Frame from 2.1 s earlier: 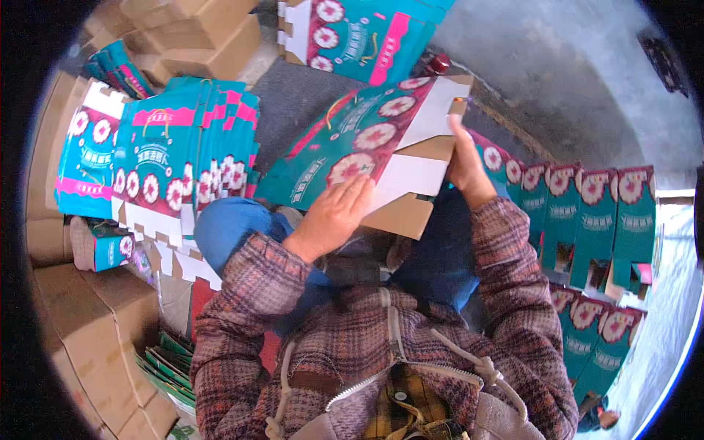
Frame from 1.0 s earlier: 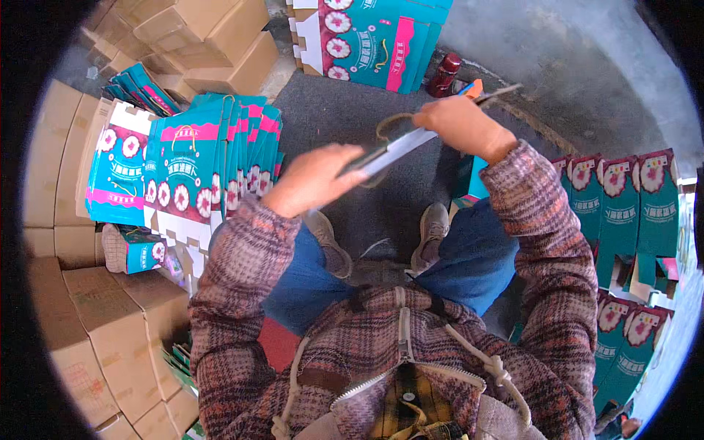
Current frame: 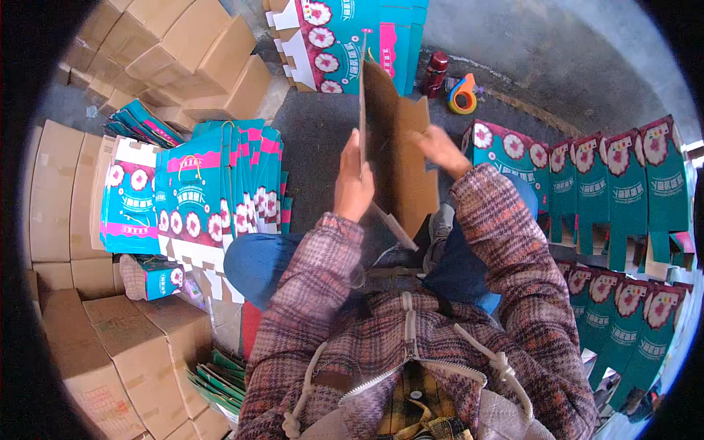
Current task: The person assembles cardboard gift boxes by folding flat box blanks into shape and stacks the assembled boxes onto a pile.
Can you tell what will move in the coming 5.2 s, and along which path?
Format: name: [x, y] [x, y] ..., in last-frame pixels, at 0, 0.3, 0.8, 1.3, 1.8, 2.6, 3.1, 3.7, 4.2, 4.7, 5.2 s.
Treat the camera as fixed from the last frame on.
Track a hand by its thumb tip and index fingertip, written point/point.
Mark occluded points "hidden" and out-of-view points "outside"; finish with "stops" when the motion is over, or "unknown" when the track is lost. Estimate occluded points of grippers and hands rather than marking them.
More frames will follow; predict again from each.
teal and pink cardboard gift box: [394, 148] [400, 157] [411, 164] [410, 150] [405, 150] [363, 165] [362, 161] [359, 167] [379, 192] [373, 153] [390, 184]
left hand: [365, 160]/[355, 131] [355, 212]/[367, 180] [403, 219]/[399, 182] [394, 224]/[387, 206] [426, 220]/[417, 192] [340, 199]/[317, 179] [365, 209]/[349, 186] [287, 188]/[279, 180] [298, 199]/[311, 197] [292, 196]/[306, 186] [318, 193]/[315, 190]
right hand: [410, 129]/[412, 134] [431, 110]/[429, 104] [438, 111]/[437, 107] [436, 114]/[436, 117] [435, 115]/[435, 116] [424, 142]/[426, 124] [409, 168]/[397, 147] [417, 116]/[421, 100] [432, 117]/[427, 131] [447, 113]/[435, 116] [433, 137]/[441, 141]

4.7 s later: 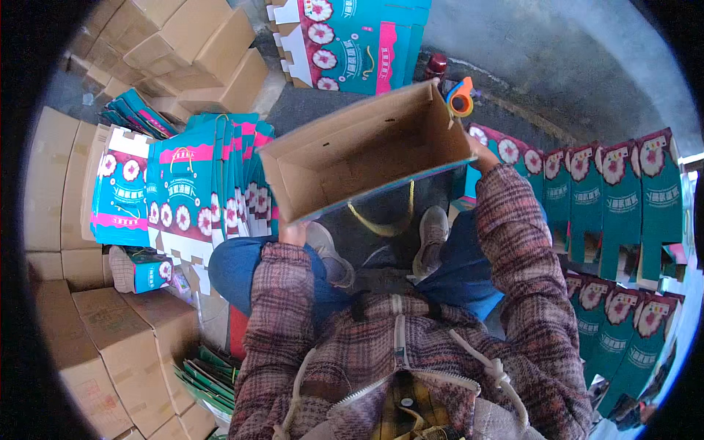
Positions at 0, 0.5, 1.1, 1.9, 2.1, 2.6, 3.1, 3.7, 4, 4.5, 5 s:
teal and pink cardboard gift box: [368, 152] [384, 183] [382, 183] [379, 189] [396, 185] [385, 184] [402, 149] [522, 175] [515, 168] [548, 187] [548, 187]
left hand: [285, 192]/[298, 182] [311, 190]/[308, 187] [331, 198]/[323, 193] [332, 213]/[331, 204] [343, 209]/[343, 200] [311, 192]/[326, 198] [340, 180]/[338, 174] [473, 202]/[474, 181] [458, 188]/[458, 170] [551, 176]/[563, 120] [450, 219]/[466, 190]
right hand: [445, 115]/[433, 117] [430, 139]/[437, 143] [428, 124]/[432, 140] [422, 169]/[432, 140] [459, 154]/[476, 145] [429, 173]/[444, 147] [451, 138]/[473, 119] [540, 231]/[558, 224] [532, 227]/[552, 225] [557, 233]/[586, 209] [501, 273]/[511, 259]

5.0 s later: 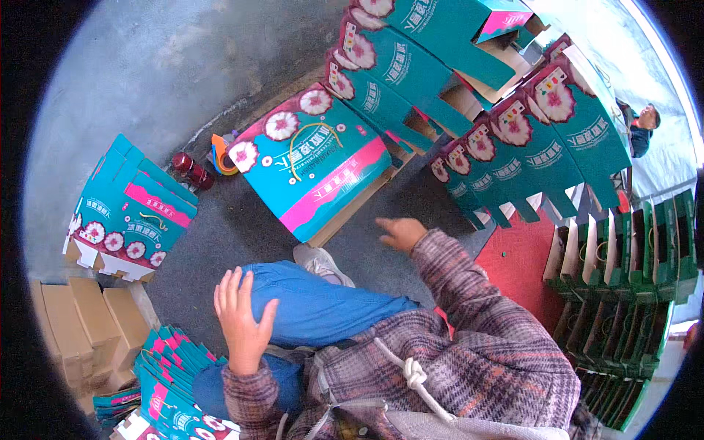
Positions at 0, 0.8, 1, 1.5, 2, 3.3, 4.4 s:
teal and pink cardboard gift box: [312, 162] [312, 162] [312, 162] [299, 155] [289, 153] [290, 151] [340, 152]
teal and pink cardboard gift box: [350, 211] [350, 211] [350, 211] [350, 211] hidden [274, 181] [309, 192]
left hand: [266, 297]/[247, 270] [284, 267]/[263, 254] [282, 259]/[265, 246] [272, 251]/[259, 235] [257, 193]/[267, 197] [283, 186]/[280, 184] [274, 208]/[279, 201]
right hand: [382, 237]/[378, 217] [370, 210]/[369, 214] [378, 207]/[376, 212] [361, 169]/[360, 162] [354, 143]/[353, 129] [364, 133]/[364, 119] [386, 125]/[387, 114]

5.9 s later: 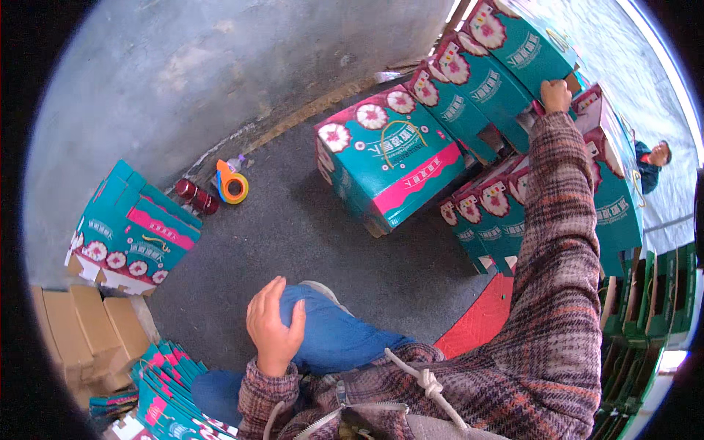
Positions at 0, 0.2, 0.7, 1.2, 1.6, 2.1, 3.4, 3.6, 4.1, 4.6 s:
teal and pink cardboard gift box: [176, 416] [176, 416] [176, 416] outside [200, 430] outside [293, 261] [293, 259] [272, 224] [278, 240]
left hand: [296, 301]/[282, 279] [289, 310]/[270, 289] [342, 372]/[316, 365] outside outside outside [319, 343]/[231, 302] [291, 315]/[236, 306] [299, 360]/[268, 328] [330, 345]/[307, 313]
right hand: [547, 75]/[552, 79] [506, 79]/[521, 74] [362, 260]/[338, 240] [327, 277]/[308, 269] [321, 255]/[307, 243] [322, 259]/[307, 247] [244, 279]/[251, 278] [251, 269]/[255, 266] [272, 162]/[275, 168] [272, 169]/[276, 168]

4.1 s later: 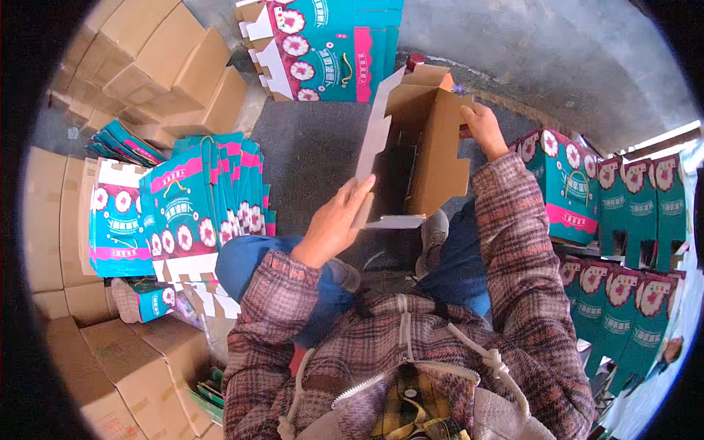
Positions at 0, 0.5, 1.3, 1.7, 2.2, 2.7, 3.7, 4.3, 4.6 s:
teal and pink cardboard gift box: [409, 148] [419, 166] [416, 160] [419, 163] [398, 167] [388, 168] [385, 197] [382, 149] [399, 183]
left hand: [353, 217]/[366, 175] [383, 230]/[400, 192] [399, 214]/[396, 190] [431, 232]/[429, 205] [370, 214]/[362, 196] [385, 216]/[374, 188] [306, 190]/[322, 189] [299, 186]/[311, 182] [330, 198]/[324, 191]
right hand: [462, 101]/[458, 107] [459, 104]/[459, 108] [454, 106]/[457, 110] [460, 110]/[460, 117] [457, 109]/[438, 131] [430, 185]/[422, 149] [439, 143]/[432, 150] [466, 124]/[451, 131] [455, 149]/[447, 160]

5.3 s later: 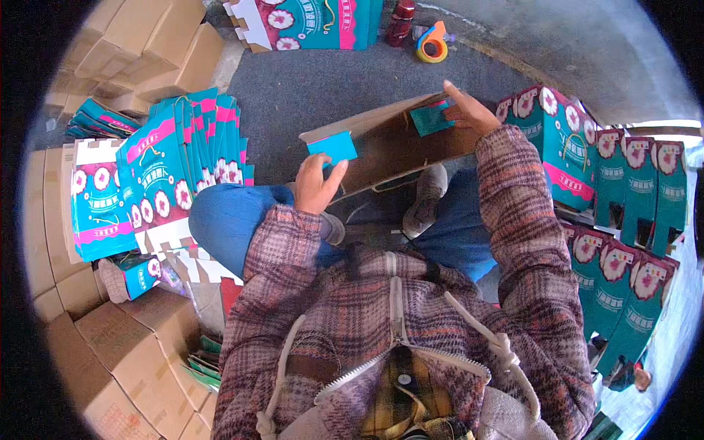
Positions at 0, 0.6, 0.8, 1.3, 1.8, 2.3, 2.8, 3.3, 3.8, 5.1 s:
teal and pink cardboard gift box: [387, 143] [389, 146] [389, 148] [388, 152] [397, 146] [554, 87] [585, 145] [596, 143] [583, 139] [554, 128]
left hand: [342, 163]/[329, 156] [292, 155]/[307, 153] [336, 166]/[321, 157] [341, 168]/[324, 159] [336, 164]/[336, 157] [468, 103]/[458, 76] [554, 167]/[554, 136] [619, 246]/[625, 236] [613, 378]/[630, 350] [185, 211]/[196, 196]
right hand: [450, 78]/[445, 95] [437, 131]/[444, 96] [445, 127]/[456, 102] [444, 163]/[444, 132] [435, 132]/[441, 120] [578, 148]/[602, 145] [590, 206]/[603, 206] [596, 183]/[608, 175] [573, 130]/[590, 115] [470, 146]/[465, 128]

